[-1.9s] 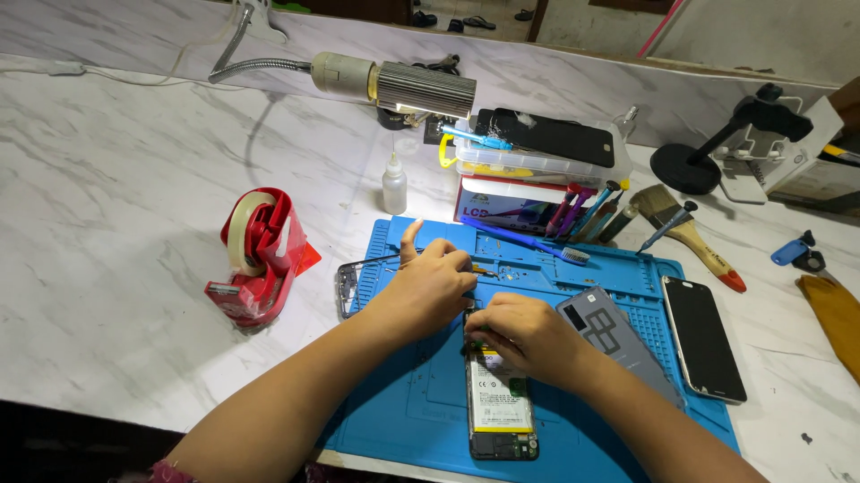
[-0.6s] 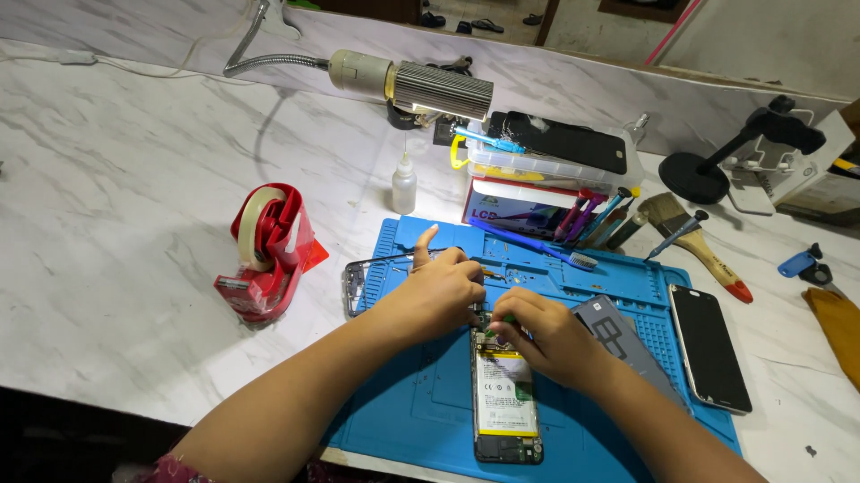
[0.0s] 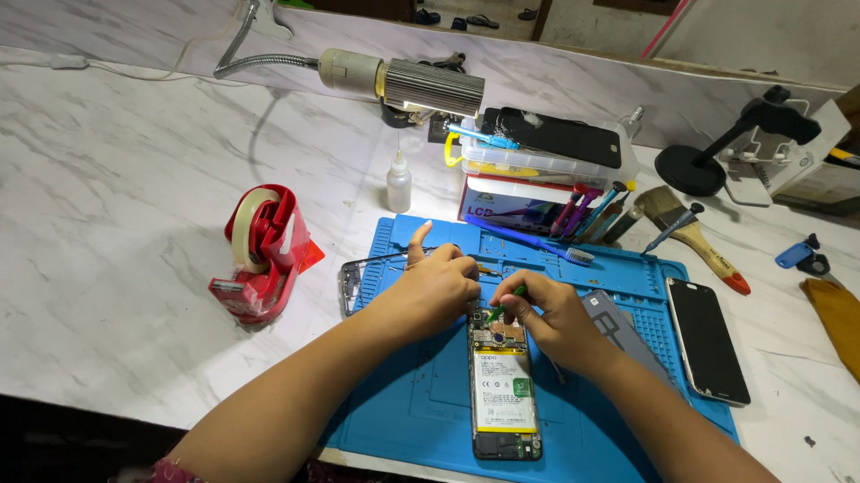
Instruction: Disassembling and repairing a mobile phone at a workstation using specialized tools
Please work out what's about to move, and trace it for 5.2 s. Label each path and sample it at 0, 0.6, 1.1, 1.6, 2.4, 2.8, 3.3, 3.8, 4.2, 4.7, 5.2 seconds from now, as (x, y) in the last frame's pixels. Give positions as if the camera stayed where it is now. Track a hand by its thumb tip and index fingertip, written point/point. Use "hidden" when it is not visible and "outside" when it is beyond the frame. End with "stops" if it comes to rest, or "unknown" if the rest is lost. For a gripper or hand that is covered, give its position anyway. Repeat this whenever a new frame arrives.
green plastic pry tool: (508, 303) (518, 295) (521, 295) (512, 307) (499, 319) (507, 306) (504, 316) (500, 329) (499, 332) (512, 323) (509, 318)
left hand: (472, 306)/(474, 297) (497, 324)/(492, 320) (493, 325)/(489, 324) (484, 313)/(483, 311) (472, 330)/(476, 312) (473, 331)/(477, 310) (472, 331)/(475, 311) (470, 330)/(474, 312) (472, 331)/(472, 314) (474, 331)/(476, 309) (475, 332)/(478, 307)
right hand: (501, 297)/(495, 305) (509, 284)/(505, 293) (511, 283)/(508, 292) (505, 298)/(503, 305) (492, 311)/(493, 317) (499, 295)/(500, 304) (505, 309)/(497, 309) (506, 321)/(498, 327) (501, 322)/(496, 328) (514, 314)/(509, 316) (509, 310)/(503, 310)

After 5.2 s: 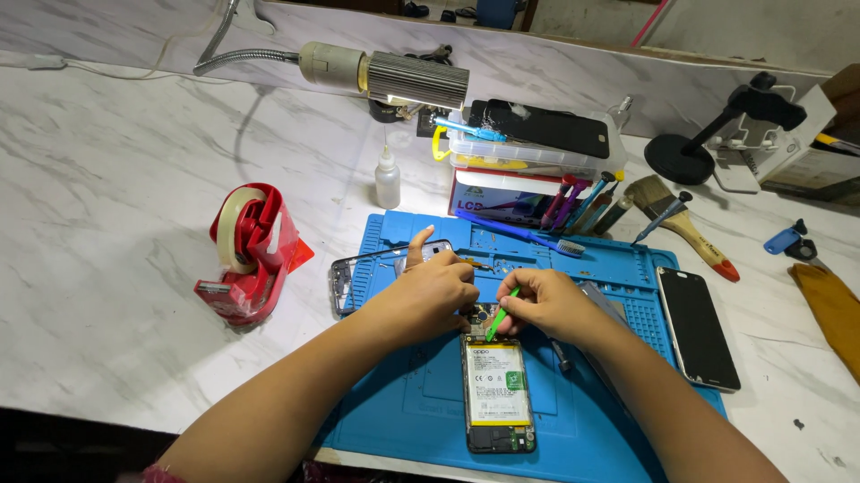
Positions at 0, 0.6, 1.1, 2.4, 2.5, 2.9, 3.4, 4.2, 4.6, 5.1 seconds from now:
green plastic pry tool: (501, 314) (501, 316) (501, 314) (506, 329) (507, 329) (499, 341) (497, 343) (491, 341) stops
right hand: (500, 306)/(494, 306) (501, 303)/(493, 307) (503, 301)/(494, 301) (514, 330)/(522, 328) (516, 334)/(519, 331) (507, 344)/(506, 342) (501, 360)/(506, 349) (508, 361)/(502, 349) (502, 351)/(505, 346) (505, 358)/(504, 345)

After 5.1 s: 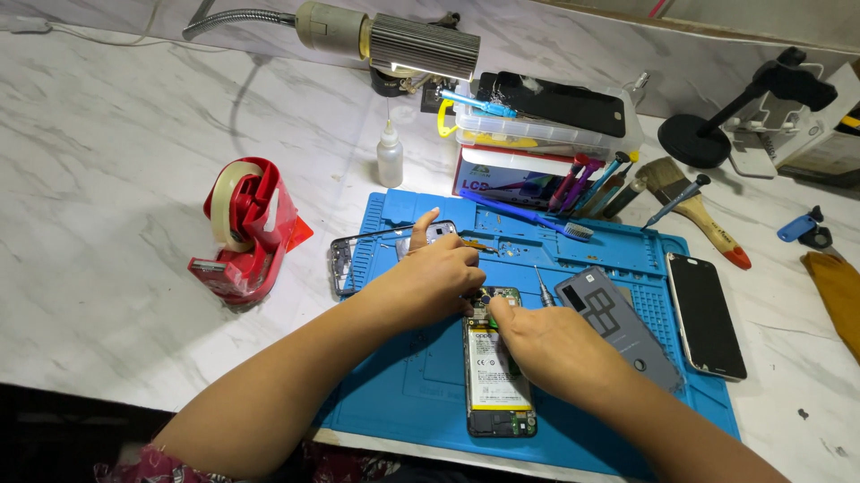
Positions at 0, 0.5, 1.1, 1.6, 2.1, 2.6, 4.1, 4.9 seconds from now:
green plastic pry tool: (493, 323) (491, 319) (495, 321) (495, 322) (500, 320) (519, 309) (514, 312) (527, 302)
right hand: (509, 341)/(509, 329) (506, 336)/(510, 329) (503, 338)/(509, 327) (505, 339)/(509, 330) (505, 338)/(505, 316) (533, 308)/(528, 309) (521, 309)/(526, 312) (528, 301)/(522, 314)

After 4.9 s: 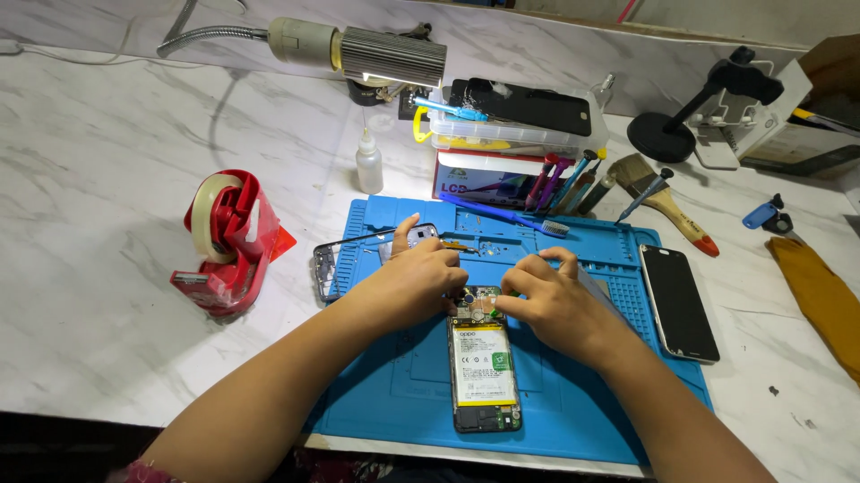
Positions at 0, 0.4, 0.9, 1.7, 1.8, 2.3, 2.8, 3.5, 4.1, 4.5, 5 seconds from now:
green plastic pry tool: (508, 299) (497, 311) (496, 311) (500, 292) (509, 279) (508, 279) (502, 280) (511, 277) (510, 279) (499, 289) (496, 290)
left hand: (455, 313)/(460, 286) (454, 312)/(460, 287) (456, 314)/(459, 287) (458, 317)/(459, 287) (458, 316)/(459, 285) (473, 307)/(472, 289) (480, 300)/(477, 292) (496, 317)/(482, 300) (487, 305)/(481, 297) (485, 318)/(482, 305) (482, 345)/(476, 306)
right hand: (509, 298)/(503, 311) (503, 292)/(503, 308) (505, 303)/(506, 310) (509, 289)/(506, 292) (511, 284)/(503, 280) (512, 274)/(514, 263) (512, 273)/(516, 268) (506, 289)/(525, 244) (506, 279)/(507, 269) (498, 295)/(501, 265) (498, 291)/(496, 266)

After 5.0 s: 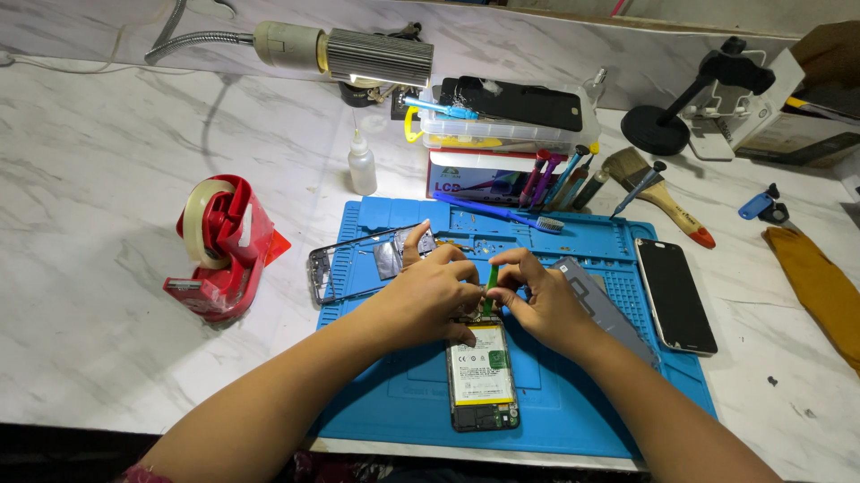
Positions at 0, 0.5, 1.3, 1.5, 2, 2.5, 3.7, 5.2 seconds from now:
green plastic pry tool: (490, 288) (485, 286) (490, 286) (490, 285) (503, 280) (513, 289) (505, 281) (500, 271)
left hand: (479, 344)/(472, 305) (479, 344)/(472, 304) (478, 345)/(470, 311) (477, 345)/(468, 312) (477, 346)/(467, 313) (478, 347)/(468, 312) (478, 345)/(471, 312) (464, 293)/(470, 295)
right hand: (493, 289)/(490, 265) (486, 286)/(482, 255) (486, 282)/(484, 256) (485, 282)/(483, 256) (494, 277)/(494, 252) (500, 294)/(494, 271) (500, 283)/(500, 253) (482, 318)/(487, 328)

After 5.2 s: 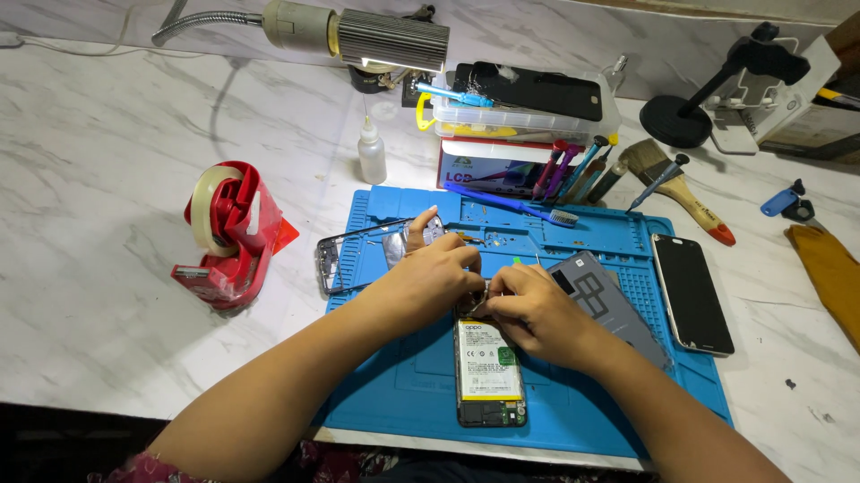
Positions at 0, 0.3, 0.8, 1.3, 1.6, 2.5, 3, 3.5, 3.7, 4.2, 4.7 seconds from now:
left hand: (475, 287)/(481, 289) (469, 282)/(473, 280) (465, 278)/(460, 285) (464, 280)/(465, 285) (466, 284)/(466, 285) (469, 284)/(468, 295) (484, 283)/(478, 288) (471, 285)/(467, 297) (467, 285)/(468, 295) (473, 291)/(471, 297) (481, 277)/(479, 291)
right hand: (493, 313)/(498, 323) (492, 301)/(491, 298) (482, 306)/(483, 301) (485, 306)/(486, 303) (495, 302)/(488, 298) (489, 308)/(481, 301) (488, 309)/(481, 295) (493, 301)/(488, 295) (503, 295)/(498, 290) (506, 300)/(504, 297) (489, 310)/(491, 305)

